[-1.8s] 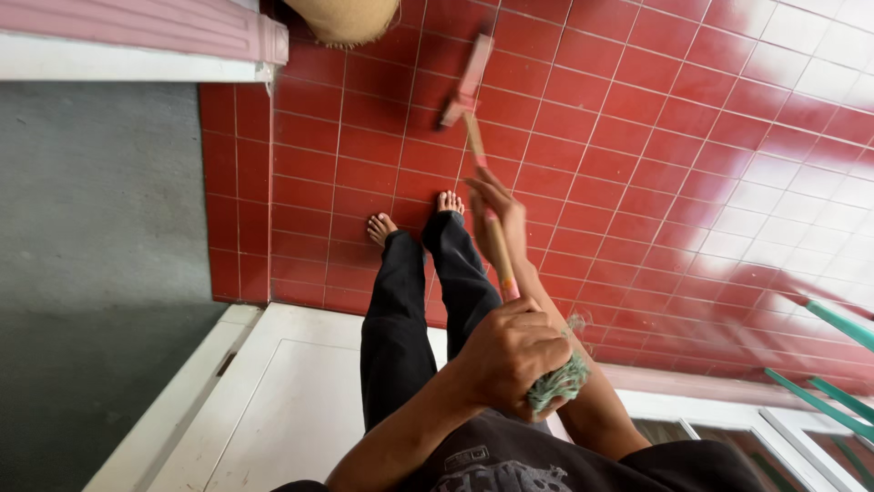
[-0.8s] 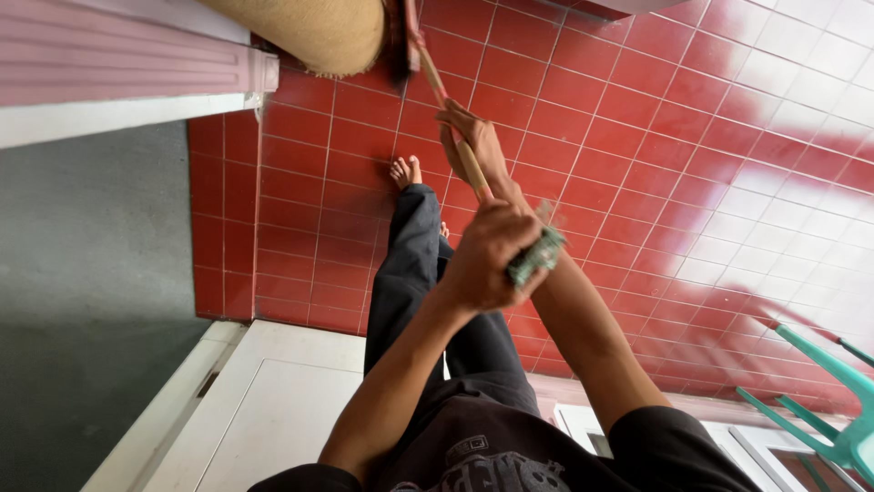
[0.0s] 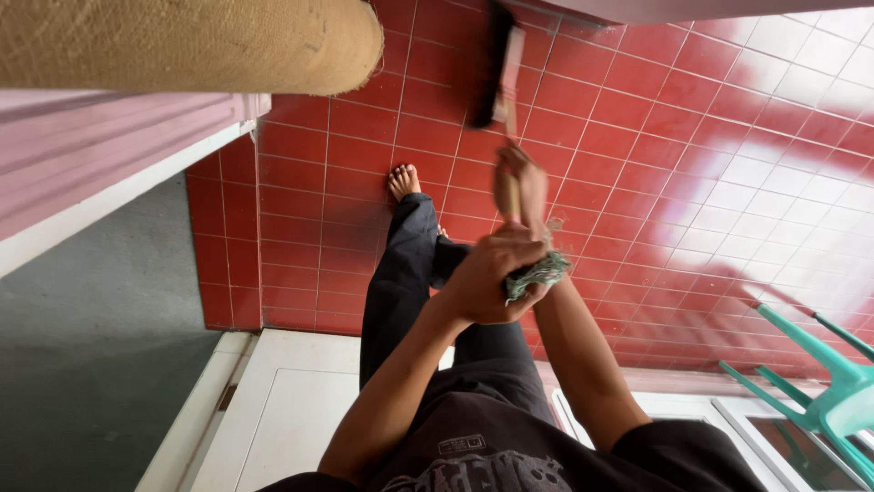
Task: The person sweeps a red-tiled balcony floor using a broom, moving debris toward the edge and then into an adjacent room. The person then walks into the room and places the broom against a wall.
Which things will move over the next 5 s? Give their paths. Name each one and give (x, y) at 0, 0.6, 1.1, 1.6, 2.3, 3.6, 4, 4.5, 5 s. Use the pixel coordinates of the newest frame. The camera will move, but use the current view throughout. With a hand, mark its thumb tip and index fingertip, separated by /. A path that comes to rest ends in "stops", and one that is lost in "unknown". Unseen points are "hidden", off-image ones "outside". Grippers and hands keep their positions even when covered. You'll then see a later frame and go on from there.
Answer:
pink broom with wooden handle: (511, 137) (573, 153) (690, 202) (657, 215) (502, 304) (438, 444) (426, 431) (493, 416) (542, 392)
left hand: (547, 284)/(539, 268) (714, 323)/(701, 308) (818, 426)/(807, 386) (714, 377)/(713, 357) (605, 396)/(584, 397) outside outside outside (628, 488)/outside
right hand: (502, 156)/(496, 147) (567, 171)/(560, 164) (662, 220)/(656, 215) (638, 231)/(633, 226) (474, 268)/(466, 267) (435, 372)/(433, 372) (414, 388)/(421, 385) (480, 354)/(476, 355) (523, 352)/(520, 349)

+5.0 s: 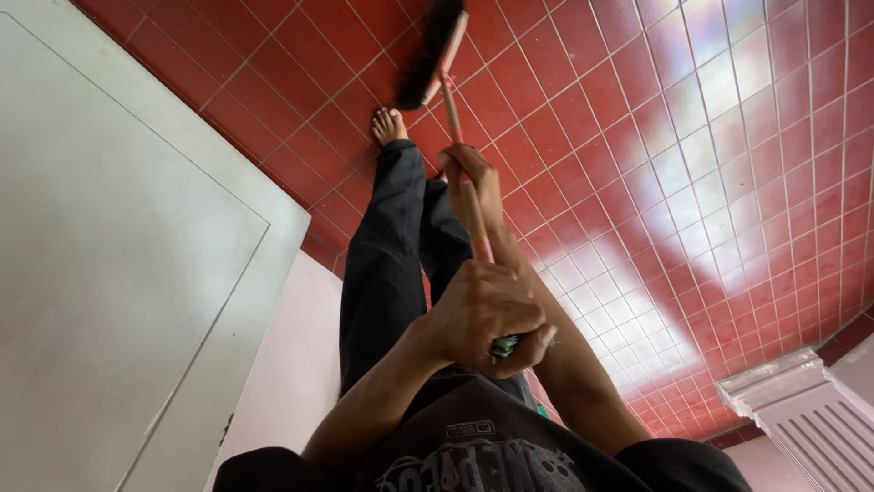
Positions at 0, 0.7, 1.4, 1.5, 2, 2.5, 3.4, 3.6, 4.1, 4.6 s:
pink broom with wooden handle: (466, 184) (474, 215) (385, 237) (373, 207) (283, 196) (48, 137) (72, 172) (138, 213) (185, 209) (321, 279)
left hand: (545, 326)/(516, 335) (557, 353)/(537, 365) (519, 384)/(498, 397) (487, 377)/(464, 390) (303, 375)/(294, 385) (45, 239)/(65, 252) outside/(35, 311) (28, 398)/(91, 407) (173, 334)/(192, 363) (295, 457)/(288, 464)
right hand: (446, 160)/(444, 156) (453, 187)/(449, 181) (374, 208)/(371, 196) (376, 210)/(376, 201) (296, 154)/(306, 139) (66, 91)/(60, 80) (139, 155)/(126, 149) (190, 188)/(182, 184) (215, 184)/(207, 183) (341, 238)/(335, 235)

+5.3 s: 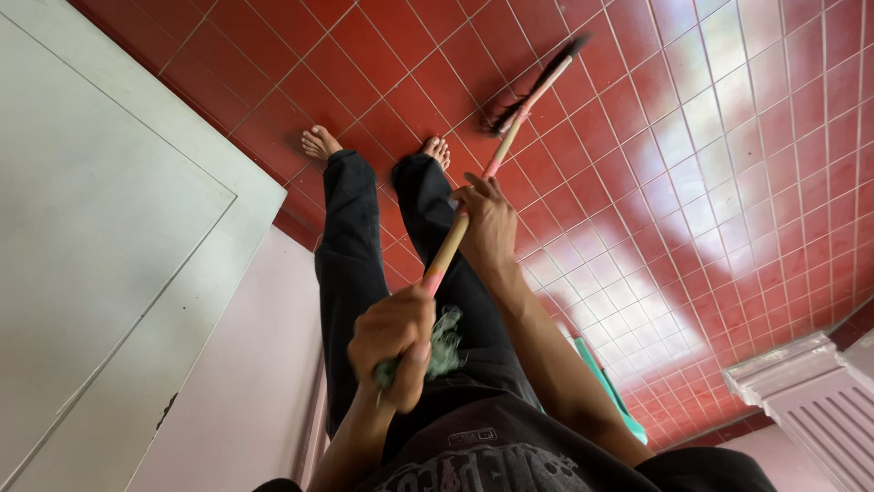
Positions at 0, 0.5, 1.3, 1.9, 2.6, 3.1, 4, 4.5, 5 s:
pink broom with wooden handle: (460, 223) (334, 271) (352, 317) (447, 348) (580, 330) (609, 298) (716, 279) (698, 156) (826, 65)
left hand: (429, 336)/(406, 358) (400, 372)/(389, 398) (411, 429)/(405, 449) outside (632, 482)/(610, 489) (644, 412)/(624, 414) (780, 401)/(766, 400) (848, 319)/(806, 324) outside
right hand: (463, 202)/(454, 195) (324, 255)/(314, 246) (352, 315)/(340, 309) (427, 326)/(422, 317) (536, 277)/(541, 274) (577, 264)/(573, 249) (671, 244)/(671, 236) (618, 135)/(620, 114) (732, 62)/(732, 53)

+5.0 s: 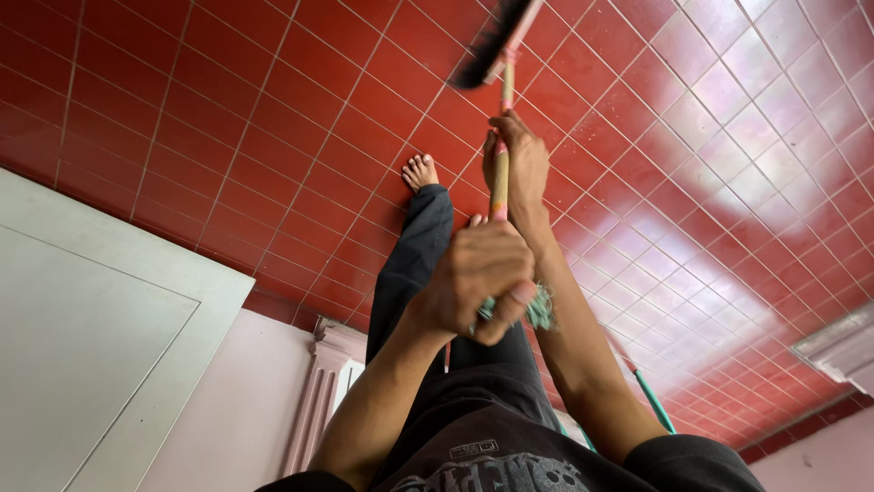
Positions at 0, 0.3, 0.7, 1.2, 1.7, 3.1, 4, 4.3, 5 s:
pink broom with wooden handle: (501, 153) (469, 170) (584, 179) (743, 216) (730, 265) (865, 36) outside outside outside
left hand: (526, 280)/(506, 285) (587, 368)/(539, 371) (698, 332)/(658, 336) (802, 387)/(784, 384) (836, 412)/(809, 411) outside outside outside outside
right hand: (492, 131)/(492, 121) (453, 149)/(447, 133) (553, 171)/(547, 159) (692, 200)/(695, 189) (681, 257)/(680, 246) (696, 76)/(691, 63) outside outside outside

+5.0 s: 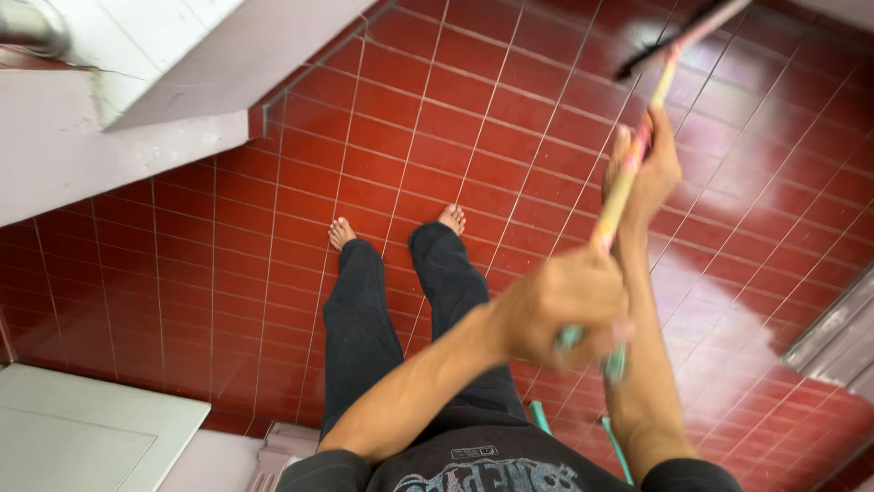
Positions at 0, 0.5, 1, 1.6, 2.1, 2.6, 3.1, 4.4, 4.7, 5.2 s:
pink broom with wooden handle: (635, 153) (204, 416) outside outside outside hidden outside hidden hidden hidden
left hand: (621, 330)/(596, 332) outside outside outside unknown
right hand: (626, 136)/(648, 114) (271, 214)/(272, 182) outside (197, 214)/(174, 206) (252, 368)/(209, 369) (508, 113)/(472, 87) outside outside outside outside

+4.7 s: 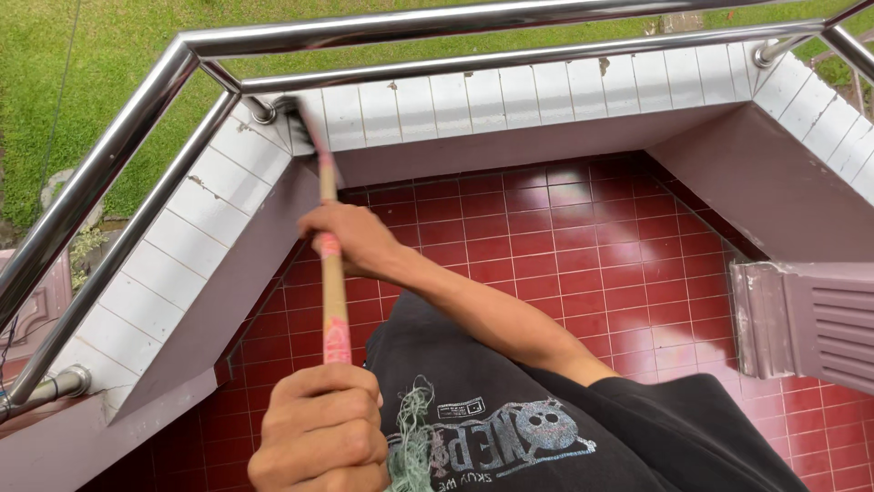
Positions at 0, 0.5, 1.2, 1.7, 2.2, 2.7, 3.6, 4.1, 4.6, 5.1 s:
pink broom with wooden handle: (329, 246) (512, 179) (753, 158) (772, 189) outside outside outside outside outside outside
left hand: (408, 468)/(370, 468) (430, 292)/(418, 303) (858, 243)/(786, 260) outside outside outside outside outside outside outside
right hand: (318, 249)/(307, 235) (486, 181)/(489, 171) (664, 155)/(669, 151) (644, 193)/(634, 189) (848, 136)/(847, 130) (818, 141)/(802, 139) outside outside outside outside

